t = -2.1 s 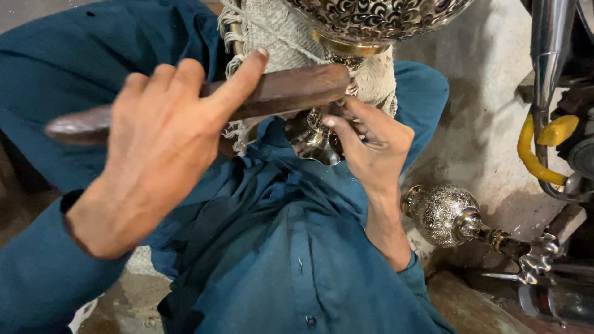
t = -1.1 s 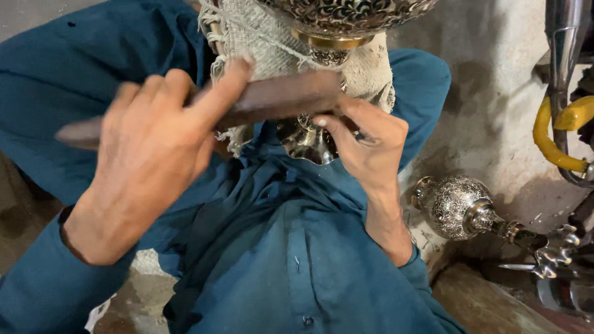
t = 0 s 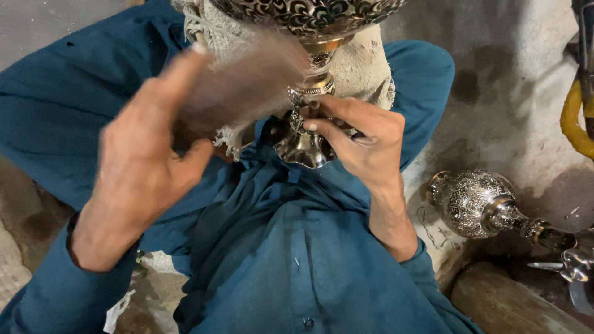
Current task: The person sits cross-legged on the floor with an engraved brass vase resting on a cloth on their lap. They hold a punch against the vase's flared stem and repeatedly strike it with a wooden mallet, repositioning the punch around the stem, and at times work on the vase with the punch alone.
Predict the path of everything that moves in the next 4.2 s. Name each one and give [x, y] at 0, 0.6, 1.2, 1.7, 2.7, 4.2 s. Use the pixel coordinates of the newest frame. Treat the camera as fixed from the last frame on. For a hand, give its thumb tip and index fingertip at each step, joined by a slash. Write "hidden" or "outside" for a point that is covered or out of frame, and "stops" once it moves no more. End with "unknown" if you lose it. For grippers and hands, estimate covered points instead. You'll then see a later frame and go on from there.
dark wooden mallet: [209, 104] [206, 117] [228, 106] [235, 104] [233, 116] [251, 99]
small metal punch: [313, 107] [317, 106] [320, 105] [321, 106] hidden [329, 106]
left hand: [193, 129]/[224, 68] [206, 137]/[229, 65] [217, 139]/[226, 58] [217, 142]/[239, 61] [221, 141]/[255, 64] [249, 133]/[273, 44]
right hand: [312, 122]/[317, 100] [313, 121]/[323, 99] [318, 119]/[323, 97] [321, 121]/[326, 99] [326, 121]/[334, 98] [334, 120]/[337, 98]

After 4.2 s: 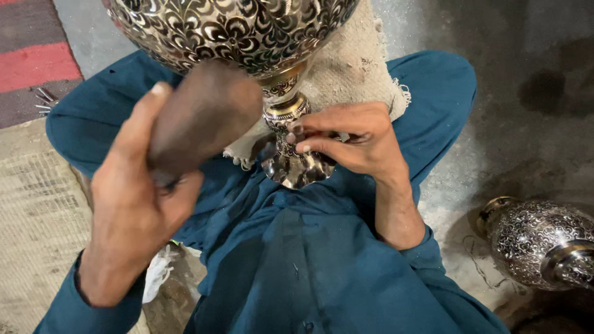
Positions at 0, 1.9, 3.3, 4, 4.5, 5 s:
dark wooden mallet: [181, 137] [126, 61] [172, 179] [146, 155] [152, 154] [164, 145]
small metal punch: [296, 133] hidden [276, 134] hidden hidden [269, 135]
large engraved brass vase: [246, 32] [264, 18] [244, 48] stops
left hand: [193, 163]/[187, 91] [145, 74]/outside [179, 193]/[165, 149] [162, 159]/[151, 115] [169, 161]/[156, 114] [171, 161]/[153, 113]

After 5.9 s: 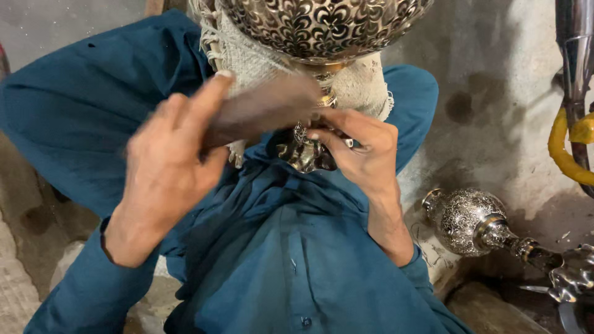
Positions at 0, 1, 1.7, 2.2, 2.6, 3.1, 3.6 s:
dark wooden mallet: [221, 122] [227, 128] [234, 128] [241, 127] [247, 123] [248, 126] [253, 123]
small metal punch: [315, 119] hidden hidden hidden [328, 121] hidden hidden
left hand: [216, 141]/[233, 82] [225, 142]/[248, 81] [226, 142]/[255, 81] [234, 138]/[260, 78] [236, 146]/[258, 81] [237, 137]/[270, 80] [241, 137]/[278, 72]
right hand: [314, 132]/[322, 116] [318, 134]/[325, 113] [323, 134]/[329, 113] [326, 135]/[333, 115] [328, 133]/[334, 114] [332, 132]/[336, 114] [335, 133]/[340, 116]

